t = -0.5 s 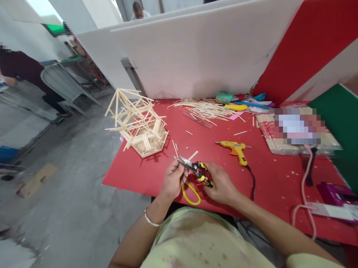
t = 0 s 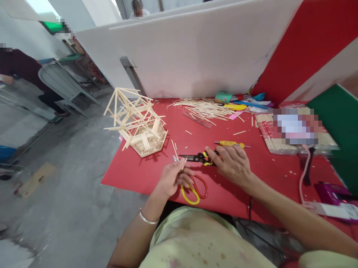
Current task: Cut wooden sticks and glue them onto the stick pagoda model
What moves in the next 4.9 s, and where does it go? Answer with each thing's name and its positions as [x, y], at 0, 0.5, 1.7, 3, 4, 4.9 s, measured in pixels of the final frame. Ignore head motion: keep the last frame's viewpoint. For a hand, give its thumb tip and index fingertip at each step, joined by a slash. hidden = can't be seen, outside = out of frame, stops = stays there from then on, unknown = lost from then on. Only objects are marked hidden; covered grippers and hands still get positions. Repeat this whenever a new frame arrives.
black and yellow snips: [202, 158] [210, 164] [203, 170] [199, 171] [202, 174] [198, 153]
small wooden stick piece: [185, 161] [186, 157] [190, 165] [186, 162] [184, 157] [175, 155]
left hand: [182, 160]/[189, 168] [186, 163]/[189, 160] [191, 166]/[191, 175] [187, 164]/[186, 171] [183, 159]/[185, 164] [176, 156]/[178, 158]
right hand: [218, 160]/[206, 149] [218, 179]/[208, 158] [210, 183]/[201, 166] [208, 184]/[198, 168] [206, 185]/[198, 175] [197, 161]/[203, 148]

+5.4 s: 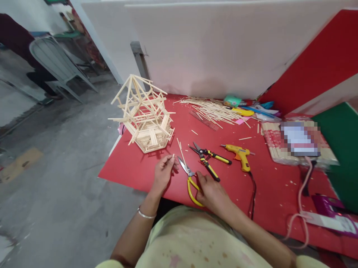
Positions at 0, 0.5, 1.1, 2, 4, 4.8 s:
scissors with yellow and red handles: [191, 180] [215, 186] [201, 179] [189, 173] [185, 175] [185, 175]
yellow hot glue gun: [241, 153] [241, 153] [241, 153] [241, 153] [254, 139] [171, 120]
small wooden stick piece: [172, 156] [182, 161] [180, 162] [167, 163] hidden hidden
left hand: [175, 158]/[176, 159] [181, 164]/[183, 162] [182, 165]/[186, 166] [167, 165]/[169, 162] [145, 141]/[145, 145] [146, 140]/[147, 142]
right hand: [203, 189]/[199, 172] [208, 197]/[204, 179] [196, 180]/[198, 165] [192, 176]/[192, 167] [244, 156]/[244, 153] [165, 131]/[171, 120]

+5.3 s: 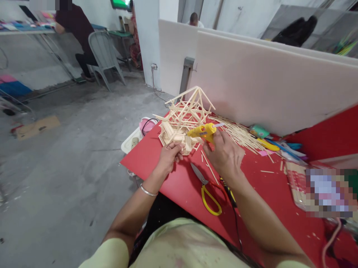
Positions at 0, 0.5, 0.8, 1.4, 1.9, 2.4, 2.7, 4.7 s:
yellow hot glue gun: [205, 132] [205, 133] [205, 133] [205, 137] [205, 137] [212, 136] [214, 138] [271, 183]
left hand: [184, 145]/[182, 147] [184, 145]/[182, 147] [184, 145]/[182, 147] [185, 145]/[182, 147] [185, 144]/[182, 147] [186, 145]/[183, 148] [187, 145]/[184, 148] [212, 172]/[209, 177]
right hand: [207, 141]/[214, 129] [208, 141]/[213, 130] [209, 141]/[214, 130] [211, 146]/[214, 135] [211, 147]/[213, 135] [208, 144]/[217, 136] [212, 148]/[220, 138] [274, 188]/[269, 190]

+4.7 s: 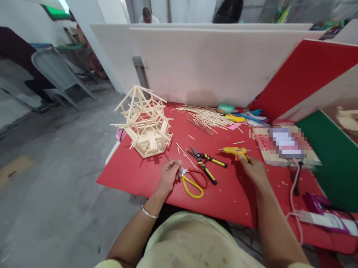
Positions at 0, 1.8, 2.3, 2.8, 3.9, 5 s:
left hand: [180, 161]/[181, 167] [202, 185]/[197, 196] [193, 172]/[192, 176] [200, 159]/[203, 157] [182, 136]/[185, 127] [199, 145]/[201, 148]
right hand: [241, 156]/[240, 159] [210, 167]/[195, 165] [219, 163]/[210, 167] [196, 170]/[195, 170] [196, 163]/[190, 154] [232, 125]/[231, 128]

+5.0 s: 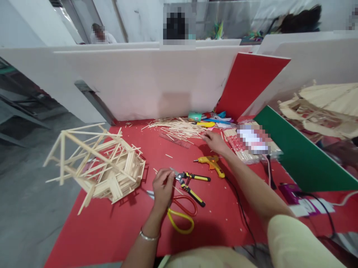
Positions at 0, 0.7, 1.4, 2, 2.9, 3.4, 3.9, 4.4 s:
long wooden stick: [201, 135] [104, 239] [90, 217] [89, 214] [91, 210] [95, 208] [125, 223] [115, 207]
left hand: [173, 173]/[176, 174] [99, 235]/[117, 224] [106, 220]/[115, 205] [107, 209]/[116, 199] [111, 204]/[116, 203] [117, 206]/[118, 197] [113, 237]/[116, 235] [110, 234]/[112, 239]
right hand: [203, 137]/[203, 140] [141, 243]/[139, 241] [116, 201]/[107, 183] [113, 200]/[105, 181] [134, 202]/[141, 200] [130, 237]/[124, 231] [128, 229]/[125, 218] [132, 194]/[130, 196]

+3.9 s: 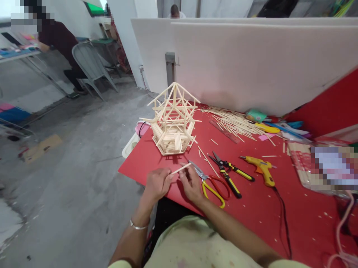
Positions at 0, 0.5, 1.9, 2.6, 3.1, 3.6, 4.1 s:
long wooden stick: [180, 170] [174, 156] [174, 150] stops
left hand: [172, 173]/[171, 174] [170, 170]/[169, 174] [167, 151]/[171, 151] stops
right hand: [181, 174]/[179, 166] [191, 152]/[185, 155] [176, 149]/[173, 152] [178, 148]/[176, 151] [178, 148]/[177, 152] [181, 148]/[179, 155] [181, 148]/[179, 155]

